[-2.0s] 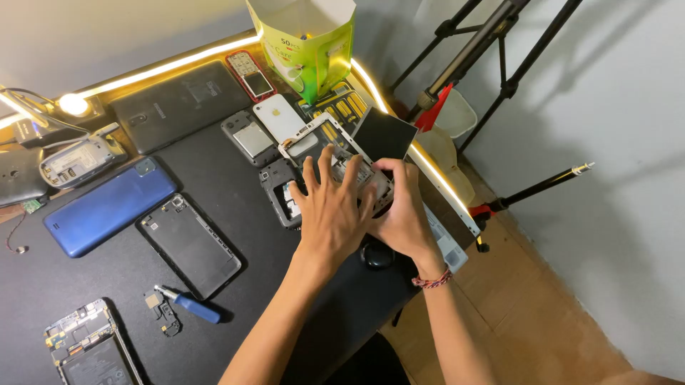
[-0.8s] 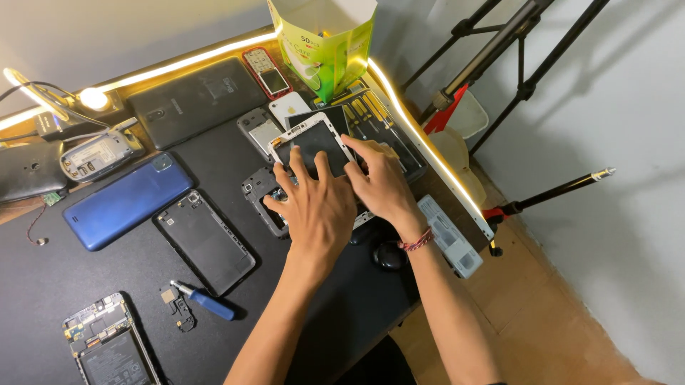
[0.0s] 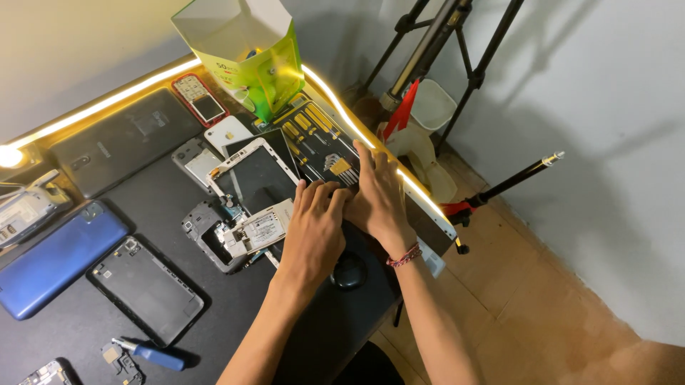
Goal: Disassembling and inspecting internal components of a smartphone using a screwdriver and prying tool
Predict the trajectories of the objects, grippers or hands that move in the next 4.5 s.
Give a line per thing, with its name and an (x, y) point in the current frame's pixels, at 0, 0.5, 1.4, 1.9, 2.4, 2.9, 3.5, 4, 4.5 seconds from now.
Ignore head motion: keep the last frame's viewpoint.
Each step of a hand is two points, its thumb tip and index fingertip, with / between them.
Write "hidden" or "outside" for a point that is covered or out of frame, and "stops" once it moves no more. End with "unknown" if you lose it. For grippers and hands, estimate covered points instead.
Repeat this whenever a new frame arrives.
screwdriver set pack: (324, 148) (343, 149) (313, 217) (180, 277) (195, 284) (202, 277) (198, 286) (208, 284) (204, 290)
long yellow-handled screwdriver: (331, 127) (354, 127) (344, 164) (236, 219) (256, 238) (262, 237) (248, 244) (261, 241) (268, 242)
left hand: (330, 218)/(348, 194) (344, 207)/(350, 188) (314, 237)/(269, 207) (177, 315)/(121, 280) (183, 330)/(133, 285) (206, 324)/(178, 291) (258, 340)/(177, 307) (237, 345)/(190, 306) (252, 345)/(196, 320)
right hand: (380, 208)/(356, 143) (350, 203)/(385, 138) (325, 292)/(384, 221) (246, 330)/(269, 261) (253, 313)/(261, 291) (260, 310)/(274, 286) (266, 307)/(266, 290) (275, 299)/(271, 294) (241, 297)/(252, 279)

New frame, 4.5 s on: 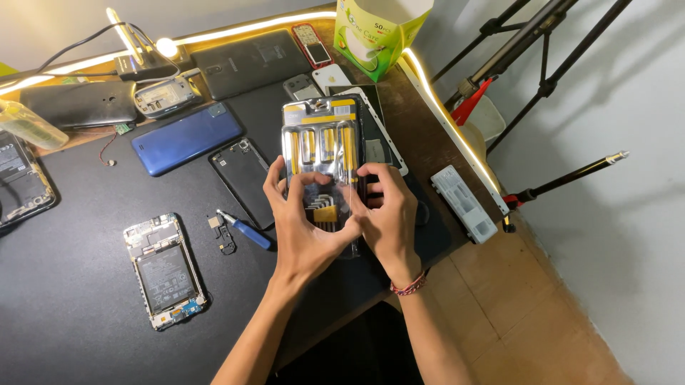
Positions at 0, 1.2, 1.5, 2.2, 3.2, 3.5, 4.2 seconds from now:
screwdriver set pack: (323, 171) (317, 173) (342, 170) (427, 121) (420, 125) stops
long yellow-handled screwdriver: (350, 171) (371, 184) (410, 180) (473, 129) (320, 170) (211, 210) (204, 204)
opened smartphone with exposed circuit board: (166, 272) (166, 272) (166, 272) (166, 272) (166, 272) (166, 272) (175, 254)
black phone battery: (166, 279) (166, 279) (166, 279) (166, 279) (166, 279) (166, 279) (185, 254)
left hand: (361, 216)/(323, 184) (363, 214)/(318, 184) (358, 194)/(344, 176) (435, 135)/(451, 112) (315, 213)/(312, 185) (202, 251)/(200, 226) (189, 267)/(115, 238)
right hand: (347, 187)/(359, 174) (368, 183)/(361, 189) (411, 177)/(397, 186) (479, 133)/(467, 139) (322, 170)/(318, 177) (214, 209)/(212, 218) (200, 206)/(202, 210)

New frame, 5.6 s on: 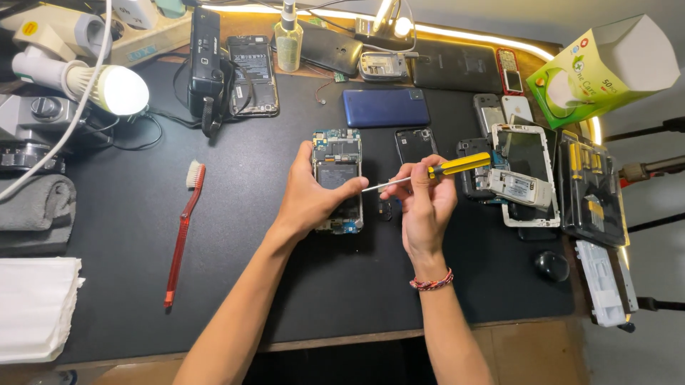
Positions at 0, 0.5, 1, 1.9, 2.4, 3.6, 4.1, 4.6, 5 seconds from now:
long yellow-handled screwdriver: (433, 172) (427, 178) (411, 198) (407, 177) (401, 199) (390, 198) (401, 187) (394, 191) (393, 200)
opened smartphone with exposed circuit board: (338, 181) (315, 165) (321, 167) (311, 168) stops
black phone battery: (338, 186) (320, 174) (326, 176) (317, 176) stops
left hand: (365, 185)/(333, 157) (309, 143)/(307, 138) (312, 145)/(312, 139) (303, 145)/(303, 139) (309, 145)/(309, 138) (307, 144)/(306, 140) (301, 143)/(301, 138) (314, 145)/(314, 140) (307, 145)/(309, 139)
right hand: (423, 164)/(423, 161) (409, 171)/(417, 168) (387, 185)/(400, 189) (383, 177)/(391, 177) (374, 191)/(383, 193) (362, 192)/(369, 196) (373, 185)/(382, 188) (364, 188)/(373, 191) (362, 193)/(370, 195)

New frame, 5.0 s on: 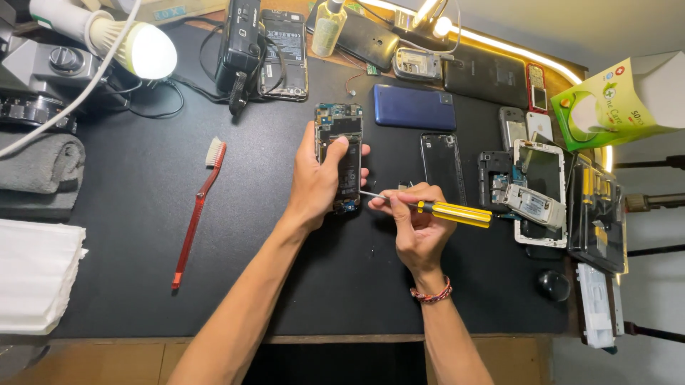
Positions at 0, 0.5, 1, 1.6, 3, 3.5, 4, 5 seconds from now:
long yellow-handled screwdriver: (425, 206) (434, 194) (433, 189) (432, 187) (440, 191) (435, 188) (435, 185) (437, 203)
left hand: (344, 139)/(345, 133) (338, 135)/(338, 135) (337, 135)/(339, 139) (336, 135)/(346, 140) (341, 141)/(357, 147) stops
right hand: (394, 196)/(401, 199) (406, 187)/(415, 191) (407, 185)/(414, 187) (408, 183)/(416, 183) (411, 185)/(420, 185) (410, 184)/(418, 184) (410, 182)/(418, 182) (401, 195)/(409, 199)

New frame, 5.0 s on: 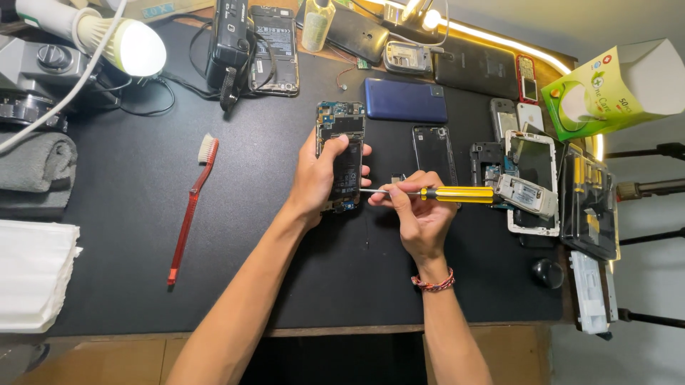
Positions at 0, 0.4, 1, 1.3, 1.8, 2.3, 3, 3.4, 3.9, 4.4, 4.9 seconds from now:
long yellow-handled screwdriver: (428, 194) (440, 184) (426, 179) (411, 179) (434, 178) (425, 171) (348, 155) stops
opened smartphone with exposed circuit board: (340, 157) (337, 154) (342, 155) (346, 158) (338, 151) (339, 155) (317, 181) (322, 191) stops
black phone battery: (346, 168) (341, 165) (346, 165) (343, 164) (339, 160) (342, 165) (326, 188) (326, 199) stops
left hand: (346, 136)/(349, 138) (338, 136)/(359, 145) (341, 134)/(373, 146) (338, 135)/(375, 145) (324, 125)/(363, 134) (329, 125)/(346, 129) (308, 147)/(303, 140) (318, 161)/(300, 159) (317, 157)/(295, 169) (321, 174)/(315, 169) (321, 174)/(318, 168)
right hand: (392, 186)/(400, 190) (405, 182)/(411, 184) (399, 179)/(405, 178) (397, 176)/(399, 176) (409, 172)/(416, 172) (412, 169)/(402, 154) (350, 195)/(341, 175) (341, 197)/(349, 172) (320, 215)/(337, 164) (338, 170)/(339, 174) (342, 167)/(343, 172)

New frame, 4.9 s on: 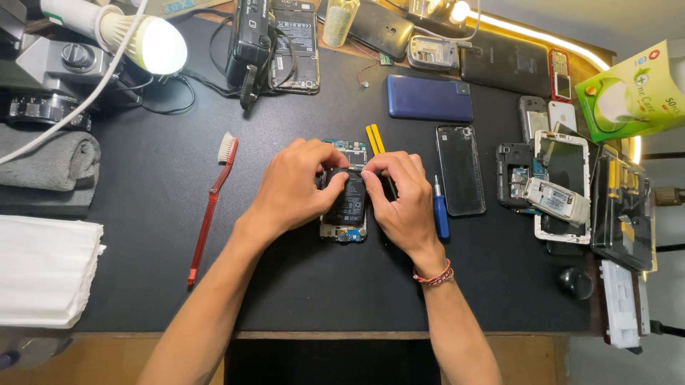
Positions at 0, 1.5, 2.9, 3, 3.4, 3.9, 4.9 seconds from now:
black phone battery: (346, 198) (368, 171) (367, 189) (368, 188) (370, 185) (367, 158) (387, 194)
left hand: (343, 176)/(339, 170) (355, 174)/(359, 164) (366, 172)/(363, 176) (365, 171)/(362, 173) (367, 169)/(366, 171) (366, 169)/(358, 143) (374, 200)/(379, 172)
right hand: (365, 170)/(366, 175) (374, 185)/(386, 154) (386, 172)/(412, 160) (393, 170)/(414, 157) (392, 168)/(411, 156) (380, 171)/(382, 164) (391, 196)/(389, 158)

